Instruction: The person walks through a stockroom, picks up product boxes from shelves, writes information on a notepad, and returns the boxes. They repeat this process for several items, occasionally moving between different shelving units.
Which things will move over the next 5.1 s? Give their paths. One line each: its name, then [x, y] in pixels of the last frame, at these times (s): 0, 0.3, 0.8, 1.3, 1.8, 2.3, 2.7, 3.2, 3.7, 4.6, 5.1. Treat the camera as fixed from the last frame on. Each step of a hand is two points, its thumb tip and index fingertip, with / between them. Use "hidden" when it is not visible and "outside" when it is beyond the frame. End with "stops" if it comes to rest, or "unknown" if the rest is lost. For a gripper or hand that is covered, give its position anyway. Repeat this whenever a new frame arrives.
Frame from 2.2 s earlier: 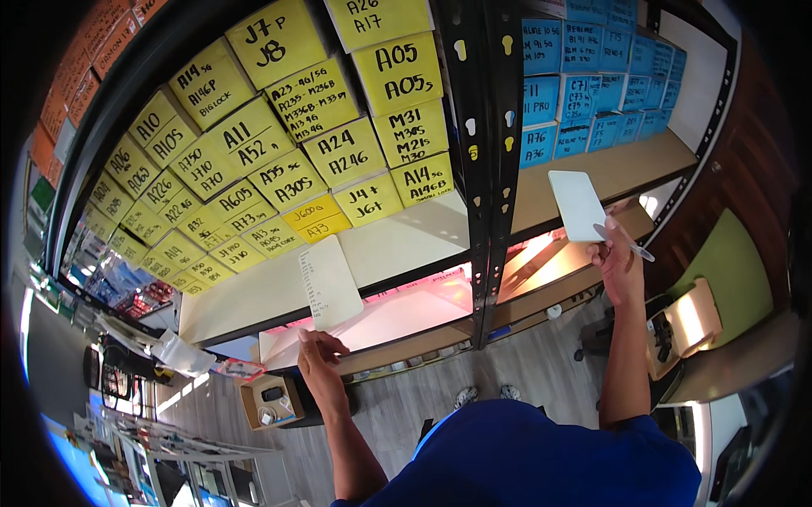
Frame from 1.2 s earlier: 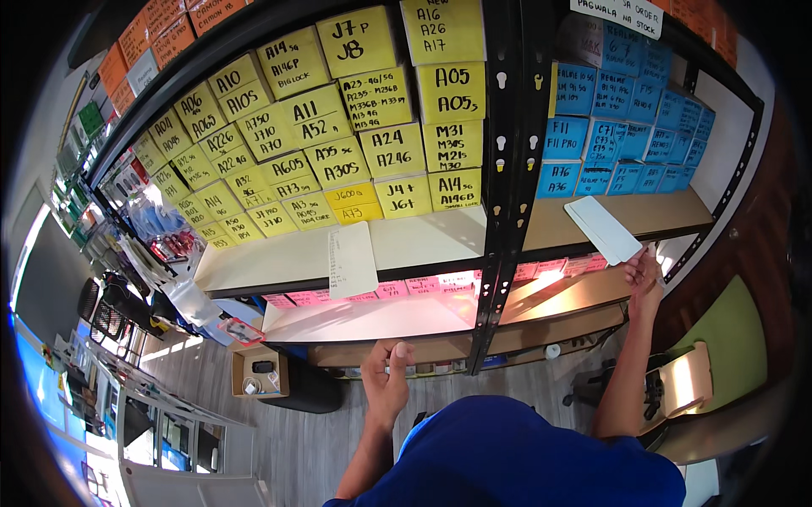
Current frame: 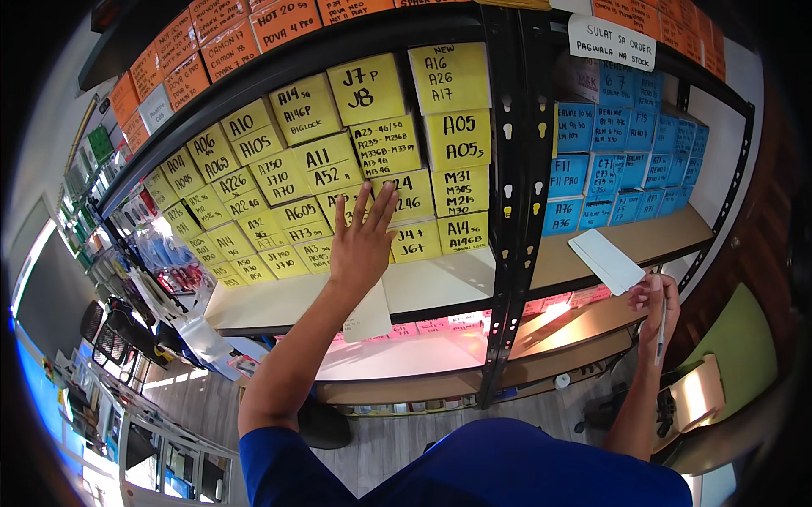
clear ballpoint pen: [662, 322] [513, 318] [400, 204] [411, 181] [422, 179] [422, 192] [460, 360] [481, 386] [484, 390] [467, 354] [374, 289]
left hand: [393, 233]/[395, 192] [399, 241]/[393, 196] [405, 253]/[396, 208] [401, 250]/[400, 196] [407, 227]/[399, 179] [421, 294]/[414, 253] [356, 399]/[349, 380] [423, 412]/[427, 404] [429, 411]/[435, 412] [335, 425]/[343, 422] [304, 388]/[310, 384]
right hand: [657, 278]/[647, 279] [466, 303]/[460, 262] [383, 205]/[378, 143] [401, 183]/[375, 136] [417, 179]/[380, 133] [410, 193]/[383, 149] [422, 329]/[427, 318] [457, 359]/[446, 386] [457, 361]/[450, 386] [420, 343]/[422, 333] [351, 270]/[346, 253]

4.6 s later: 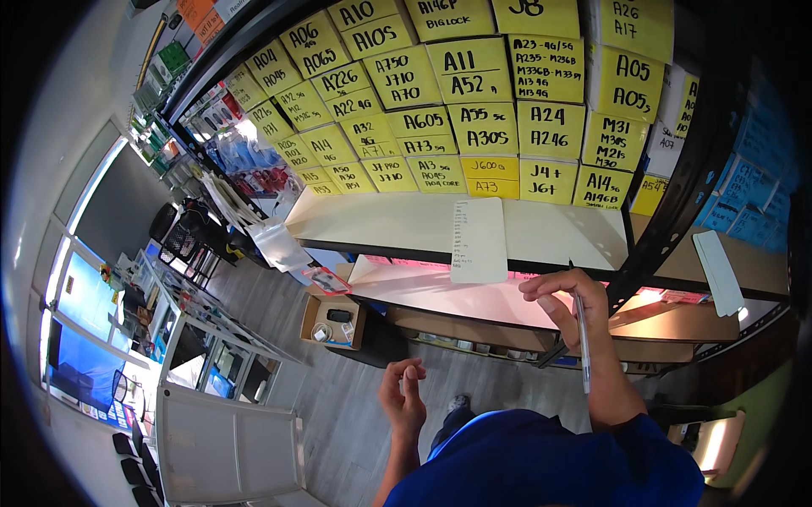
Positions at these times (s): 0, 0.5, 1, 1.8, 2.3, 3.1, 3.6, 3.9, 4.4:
clear ballpoint pen: [581, 330] [500, 228] [459, 164] [591, 331] [647, 444] [658, 401] [662, 379] [644, 346] [596, 358]
white rounded note card: [718, 273] [718, 273] [718, 273] [718, 273] [718, 273] [718, 286] [637, 347] [588, 305] [531, 279]
blank white rounded card: hidden hidden hidden hidden hidden hidden [560, 354] [450, 282] [472, 241]
left hand: [410, 366]/[418, 363] [386, 319]/[393, 315] [381, 338]/[387, 337] [378, 341]/[384, 339] [430, 333]/[436, 333] [618, 369]/[623, 357] [582, 368]/[583, 366] [425, 278]/[425, 270] [443, 236]/[413, 205]
right hand: [535, 303]/[541, 292] [475, 200]/[475, 180] [454, 152]/[445, 138] [608, 287]/[589, 267] [658, 395]/[655, 371] [707, 323]/[697, 315] [634, 367]/[621, 367] [606, 335]/[589, 342] [549, 329]/[540, 324]

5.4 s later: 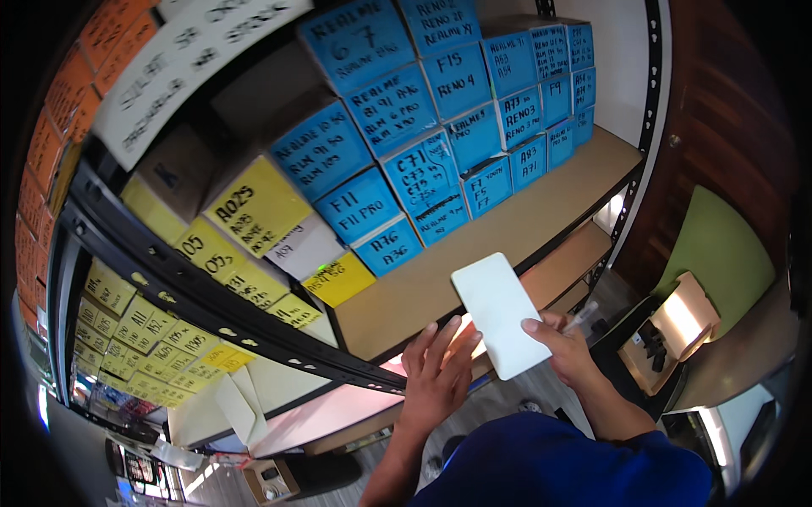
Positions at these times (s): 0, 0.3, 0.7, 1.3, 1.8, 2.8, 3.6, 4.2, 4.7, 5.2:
clear ballpoint pen: [577, 319] [579, 275] [513, 223] [473, 221] [469, 221] [452, 214] [447, 217] [445, 217] [460, 218] [460, 220]
white rounded note card: [501, 314] [494, 300] stops
left hand: [459, 361]/[474, 336] [471, 345]/[481, 321] [483, 342]/[488, 300] [483, 339]/[490, 292] [483, 339]/[489, 295] [482, 339]/[484, 296] [482, 335]/[482, 296] [486, 335]/[482, 295] [484, 337]/[484, 294] [478, 339]/[484, 294]
right hand: [526, 325]/[515, 336] [544, 275]/[534, 306] [456, 222]/[459, 247] [428, 263]/[453, 268] [431, 263]/[442, 265] [431, 262]/[444, 260] [430, 257]/[446, 260] [433, 255]/[452, 258] stops

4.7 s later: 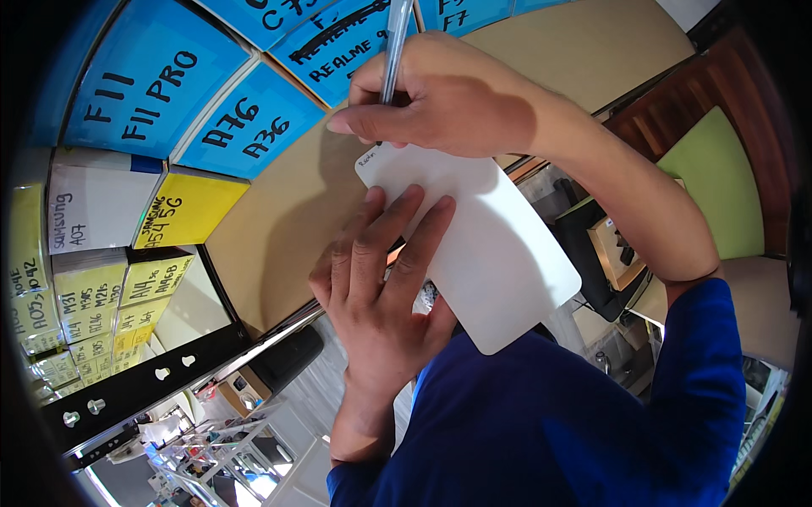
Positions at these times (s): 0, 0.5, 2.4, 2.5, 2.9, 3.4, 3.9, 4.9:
clear ballpoint pen: [393, 53] [393, 56] [385, 64] [386, 64] [387, 61] [408, 38] [491, 103] hidden
white rounded note card: [475, 241] [472, 239] [469, 240] [469, 238] [468, 236] [470, 232] [419, 213] [430, 186]
left hand: [441, 273]/[443, 206] [431, 276]/[444, 206] [436, 276]/[441, 209] [436, 276]/[441, 209] [434, 271]/[438, 206] [434, 277]/[441, 211] [391, 265]/[383, 199] [420, 247]/[388, 170]
right hand: [344, 128]/[381, 129] [345, 129]/[378, 134] [351, 119]/[381, 122] [354, 119]/[386, 122] [353, 118]/[396, 124] [350, 112]/[399, 120] [355, 66]/[334, 68] unknown

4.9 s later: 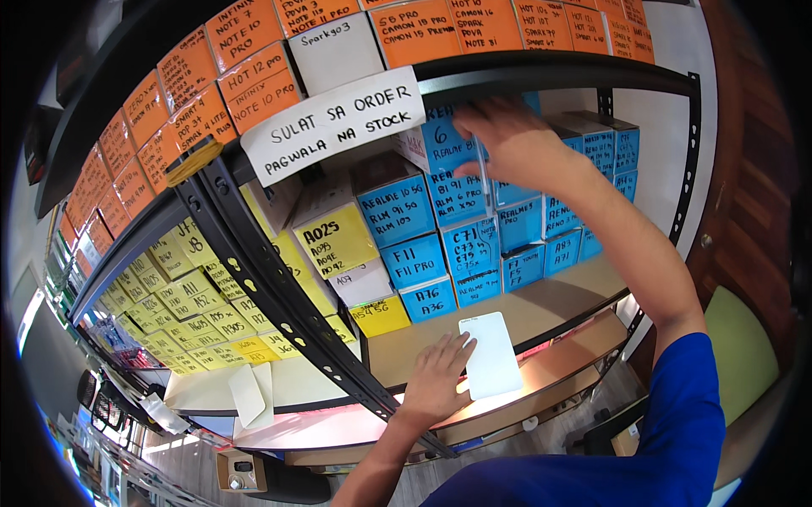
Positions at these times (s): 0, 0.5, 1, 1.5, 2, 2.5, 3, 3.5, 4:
clear ballpoint pen: [483, 171] [503, 191] [475, 168] [507, 296] [485, 292] [490, 291] [485, 299] [474, 304] [473, 303]
white rounded note card: [490, 355] [491, 354] [489, 355] [491, 359] [492, 368] [495, 375] stops
left hand: [476, 387]/[473, 341] [471, 391]/[492, 361] [473, 393]/[493, 359] [469, 395]/[493, 363] [470, 401]/[492, 366] [473, 403]/[493, 372] [485, 406]/[498, 374] stops
right hand: [465, 178]/[470, 138] [479, 189]/[491, 158] [460, 172]/[450, 134] [463, 300]/[469, 315] [443, 319]/[461, 325] [448, 314]/[460, 324] stops

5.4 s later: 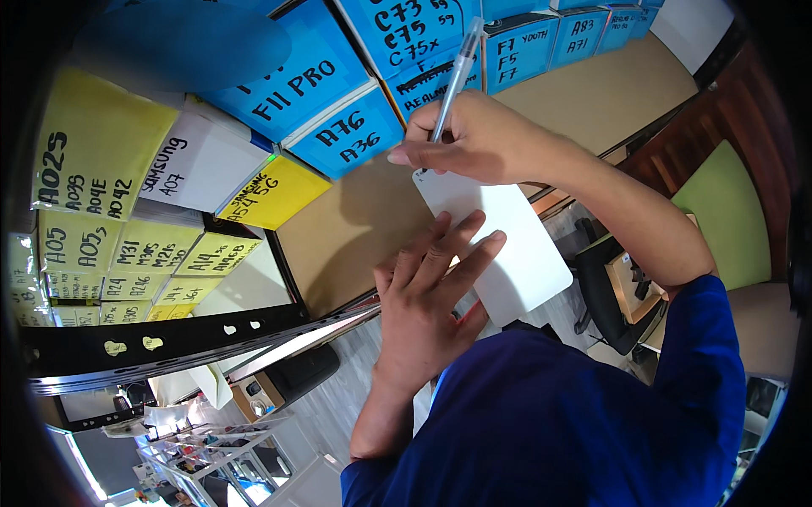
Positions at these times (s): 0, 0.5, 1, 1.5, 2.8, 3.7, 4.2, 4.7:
clear ballpoint pen: [453, 86] [497, 86] [561, 120] [642, 216] hidden hidden outside hidden
white rounded note card: [496, 241] [498, 239] [497, 223] [484, 211] outside [265, 497] [242, 480] [214, 487]
left hand: [473, 296]/[497, 242] [475, 298]/[501, 243] [458, 280]/[484, 215] [461, 266]/[471, 213] outside [264, 506]/[263, 502] [251, 491]/[233, 485] [220, 492]/[210, 487]
right hand: [396, 164]/[431, 164] [403, 134]/[434, 150] [477, 105]/[458, 126] [625, 208]/[596, 244] [365, 486]/[363, 488] [257, 493]/[266, 492] [228, 472]/[240, 474] [209, 454]/[215, 455]

